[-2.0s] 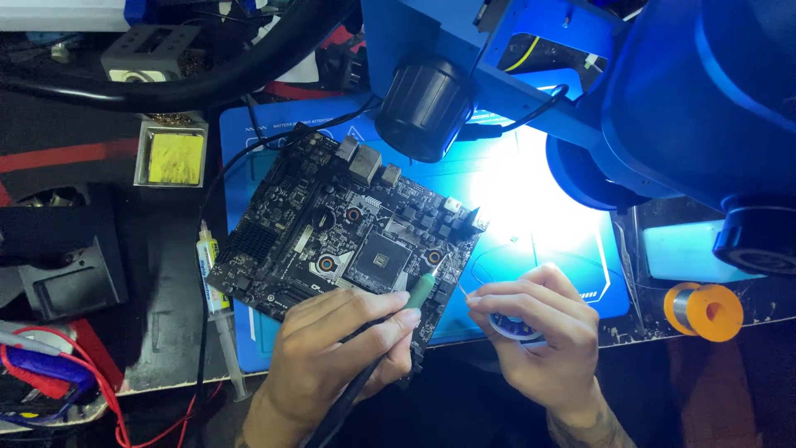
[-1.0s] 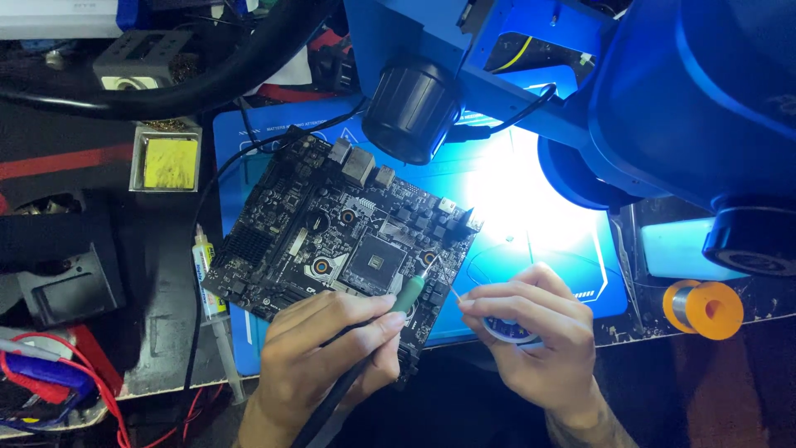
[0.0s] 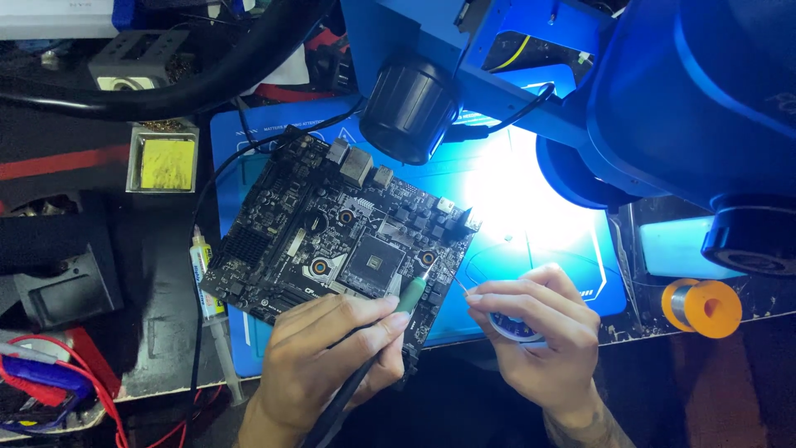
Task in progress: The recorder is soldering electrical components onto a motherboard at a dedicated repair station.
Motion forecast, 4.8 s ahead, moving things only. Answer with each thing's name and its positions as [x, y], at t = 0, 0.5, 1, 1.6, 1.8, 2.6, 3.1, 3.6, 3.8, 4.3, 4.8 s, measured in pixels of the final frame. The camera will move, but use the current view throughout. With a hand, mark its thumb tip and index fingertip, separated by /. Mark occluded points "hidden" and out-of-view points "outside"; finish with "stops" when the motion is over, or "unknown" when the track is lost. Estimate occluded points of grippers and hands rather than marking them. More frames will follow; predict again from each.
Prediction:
small blue and white desoldering wick spool: [516, 325] [523, 326] [494, 328] [489, 331] [488, 331] [485, 330] [477, 340] [479, 346] [496, 344] [502, 334] [504, 331]
right hand: [470, 310]/[473, 299] [474, 306]/[479, 297] [452, 312]/[457, 295] [448, 314]/[454, 294] [447, 315]/[453, 295] [447, 315]/[450, 295] [443, 326]/[440, 306] [443, 331]/[441, 313] [453, 320]/[458, 306] [463, 314]/[465, 303] [468, 312]/[464, 299]

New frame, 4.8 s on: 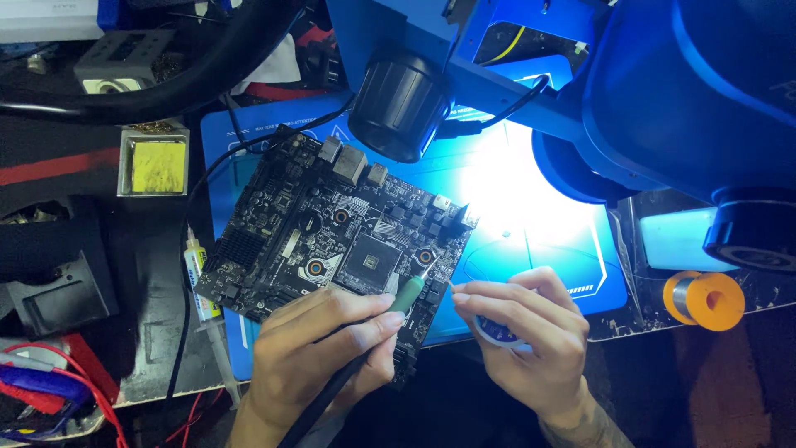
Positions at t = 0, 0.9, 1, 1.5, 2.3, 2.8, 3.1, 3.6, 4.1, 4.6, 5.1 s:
soldering iron with green grip: [405, 297] [409, 296] [410, 295] [411, 293] [403, 295] [406, 296] [408, 296] [411, 297] [411, 299] [390, 301] [390, 279]
small blue and white desoldering wick spool: [501, 329] [508, 328] [508, 328] [509, 325] [516, 329] [508, 320] [510, 320] [510, 320] [517, 319] [555, 322] [575, 243]
left hand: [391, 340]/[394, 318] [394, 341]/[399, 315] [401, 339]/[402, 316] [407, 345]/[403, 317] [394, 337]/[394, 314] [389, 343]/[396, 312] [393, 347]/[398, 313] [402, 342]/[403, 317] [403, 344]/[404, 319] [375, 342]/[370, 319] [378, 311]/[372, 296]
right hand: [464, 310]/[460, 297] [464, 307]/[464, 298] [465, 308]/[464, 299] [465, 308]/[465, 296] [467, 304]/[470, 296] [464, 301]/[466, 287] [467, 302]/[469, 289] [467, 304]/[469, 287] [470, 301]/[474, 286] [502, 294]/[516, 281] [514, 264]/[538, 231]

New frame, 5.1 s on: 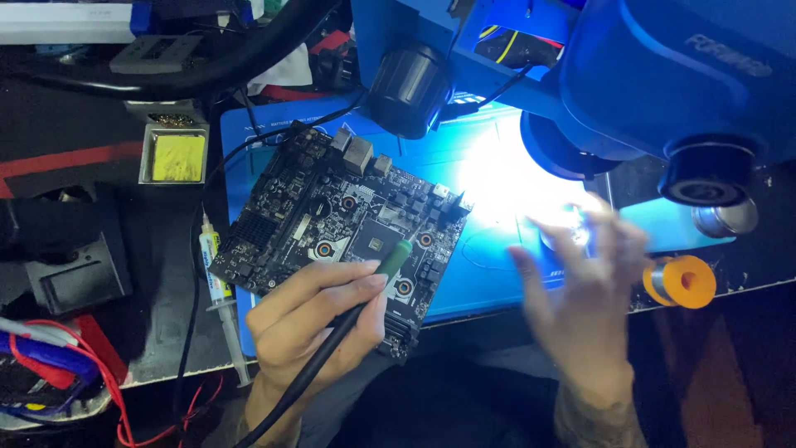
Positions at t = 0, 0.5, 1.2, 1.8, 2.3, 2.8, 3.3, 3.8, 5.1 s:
soldering iron with green grip: [393, 261] [379, 263] [105, 236] [61, 268] [241, 261] [370, 243] [375, 237] [374, 235] [383, 244]
flux syringe with yellow label: [221, 299] [221, 299] [221, 299] [199, 292] [491, 316] [613, 264] [595, 259] [586, 253] [576, 255]
left hand: [382, 292]/[377, 276] [369, 295]/[361, 278] [94, 280]/[80, 262] [66, 312]/[42, 295] [227, 301]/[210, 280] [352, 277]/[341, 253] [359, 269]/[347, 247] [360, 269]/[348, 247] [374, 279]/[362, 258]
right hand: [510, 251]/[532, 219] [491, 250]/[499, 241] [247, 349]/[206, 303] [235, 333]/[193, 295] [477, 339]/[512, 312] [746, 349]/[608, 301] [730, 308]/[600, 300] [716, 294]/[587, 288] [701, 304]/[571, 288]

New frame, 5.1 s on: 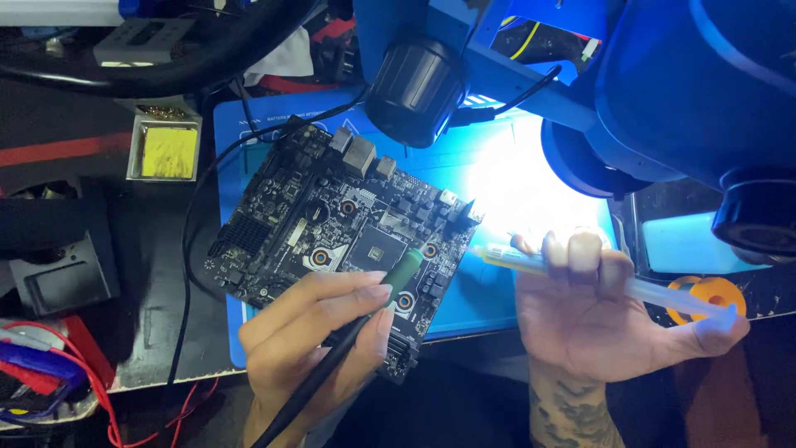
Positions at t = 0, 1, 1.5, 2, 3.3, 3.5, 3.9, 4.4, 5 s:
soldering iron with green grip: [400, 274] [403, 272] [403, 274] [402, 274] [154, 312] [114, 325] [53, 305] [82, 282] [409, 300]
flux syringe with yellow label: [603, 281] [604, 284] [609, 288] [612, 322] [285, 330] [240, 278] [172, 241] [116, 233] [163, 227]
left hand: [389, 312]/[377, 290] [392, 310]/[380, 287] [392, 311]/[382, 290] [392, 312]/[379, 288] [156, 349]/[132, 335] [113, 375]/[92, 361] [88, 341]/[40, 342] [116, 335]/[87, 326] [405, 340]/[389, 318]
right hand: [741, 342]/[600, 321] [744, 345]/[597, 315] [754, 358]/[604, 336] [778, 406]/[610, 347] [289, 360]/[260, 353] [245, 317]/[213, 305] [171, 266]/[137, 252] [147, 257]/[101, 230] [534, 275]/[537, 252]

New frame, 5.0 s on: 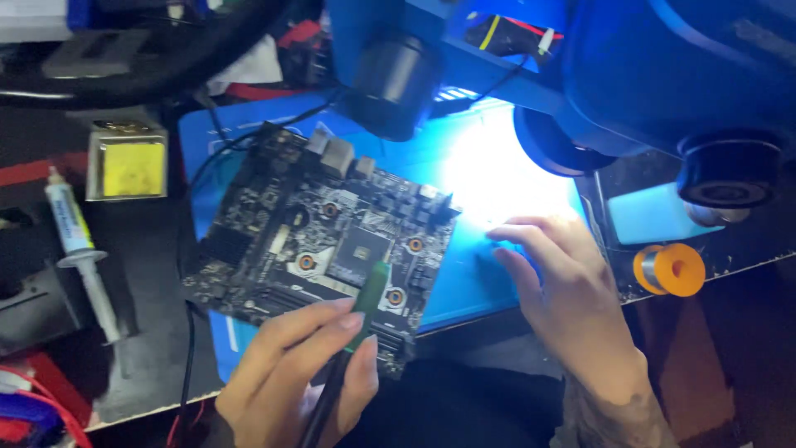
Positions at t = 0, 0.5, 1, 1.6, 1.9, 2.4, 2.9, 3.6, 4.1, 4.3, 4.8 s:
soldering iron with green grip: [369, 296] [392, 271] [405, 283] [406, 280] [407, 280] [407, 281] [407, 278] [402, 274] stops
left hand: [370, 337]/[349, 317] [385, 304]/[369, 284] [396, 325]/[394, 305] [397, 320]/[398, 299] [396, 317]/[397, 299] [398, 317]/[399, 299] [399, 315]/[400, 297] [395, 304]/[387, 280] [389, 299]/[382, 278] [387, 299]/[378, 277] [382, 296]/[375, 279]
right hand: [496, 256]/[495, 233] [470, 260]/[471, 248] [457, 241]/[467, 229] stops

